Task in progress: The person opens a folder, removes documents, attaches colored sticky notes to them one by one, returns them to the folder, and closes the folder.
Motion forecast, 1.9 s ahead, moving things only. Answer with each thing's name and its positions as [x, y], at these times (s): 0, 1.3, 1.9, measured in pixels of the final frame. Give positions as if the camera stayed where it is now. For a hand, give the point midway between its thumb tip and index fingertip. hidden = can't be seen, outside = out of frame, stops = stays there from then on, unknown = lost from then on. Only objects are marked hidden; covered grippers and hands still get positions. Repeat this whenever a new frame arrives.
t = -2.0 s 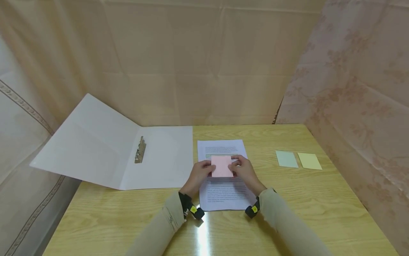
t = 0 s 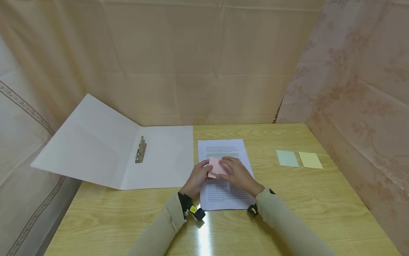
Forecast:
pink sticky note pad: [216, 170] [220, 178] [208, 176]
single pink sticky note: [218, 166] [222, 161] [241, 149]
left hand: [213, 163] [217, 170] [204, 171]
right hand: [219, 169] [228, 162] [242, 155]

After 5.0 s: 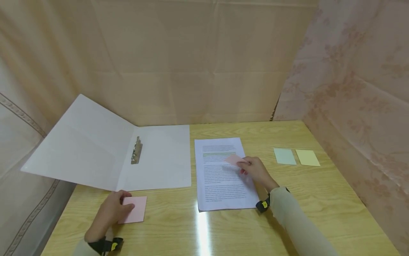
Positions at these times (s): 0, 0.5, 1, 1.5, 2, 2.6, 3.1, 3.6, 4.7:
single pink sticky note: [235, 161] [234, 160] [233, 160] [232, 160] [231, 161] [228, 162] [223, 164] [217, 164] [216, 173]
left hand: [133, 200] [131, 202] [141, 193] [154, 184] [166, 179] [181, 174] [190, 168] [203, 166] [211, 169]
right hand: [238, 165] [238, 164] [238, 164] [237, 164] [236, 164] [234, 163] [230, 165] [225, 165] [219, 170]

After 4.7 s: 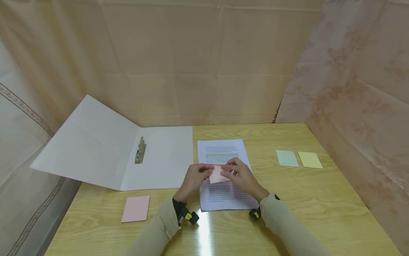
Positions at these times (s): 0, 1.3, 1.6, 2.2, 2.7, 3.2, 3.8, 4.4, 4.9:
single pink sticky note: [219, 174] [214, 179] stops
left hand: [214, 169] [209, 176] [209, 177] [209, 179] [209, 180] [210, 180] [210, 180] [207, 181] [206, 181]
right hand: [221, 170] [219, 172] [218, 173] [218, 175] [218, 177] [211, 182] [210, 181] [215, 179] [217, 179]

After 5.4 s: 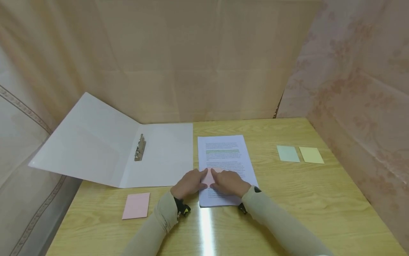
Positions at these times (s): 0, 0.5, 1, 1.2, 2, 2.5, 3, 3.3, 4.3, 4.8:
left hand: [208, 178] [206, 177] [208, 179] [207, 178] [201, 169] stops
right hand: [211, 178] [218, 175] [219, 176] [221, 176] [221, 177] [232, 168] [250, 156] [261, 153] [287, 152] [286, 157]

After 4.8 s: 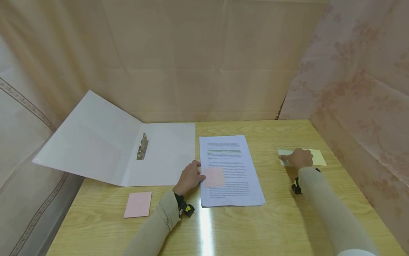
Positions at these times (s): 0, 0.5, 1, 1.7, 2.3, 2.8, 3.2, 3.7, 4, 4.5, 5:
green sticky note pad: [286, 156] [286, 158] [279, 155] [267, 154] [258, 154] [246, 157] [239, 158] [229, 161] [226, 162] [222, 164] [222, 165]
left hand: [203, 171] [203, 171] [203, 171] [203, 170] [201, 167] [203, 164] [206, 163] [210, 162] [213, 160] [214, 161] [217, 160]
right hand: [287, 158] [291, 157] [285, 150] [275, 148] [265, 148] [254, 150] [247, 151] [237, 154] [234, 156] [230, 158] [228, 158]

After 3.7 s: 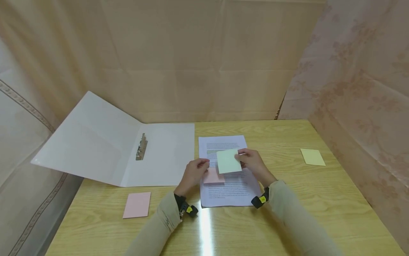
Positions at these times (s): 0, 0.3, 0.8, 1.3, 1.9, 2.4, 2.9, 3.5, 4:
green sticky note pad: [229, 161] [225, 163] [221, 165] [221, 165] [219, 168] [218, 168] [218, 170] [219, 172] [219, 178]
left hand: [210, 162] [212, 160] [214, 161] [217, 161] [216, 162] [216, 161] [218, 161] [219, 165] [217, 170]
right hand: [237, 154] [234, 156] [230, 158] [228, 158] [219, 169] [218, 170] [225, 165] [223, 166] [227, 161]

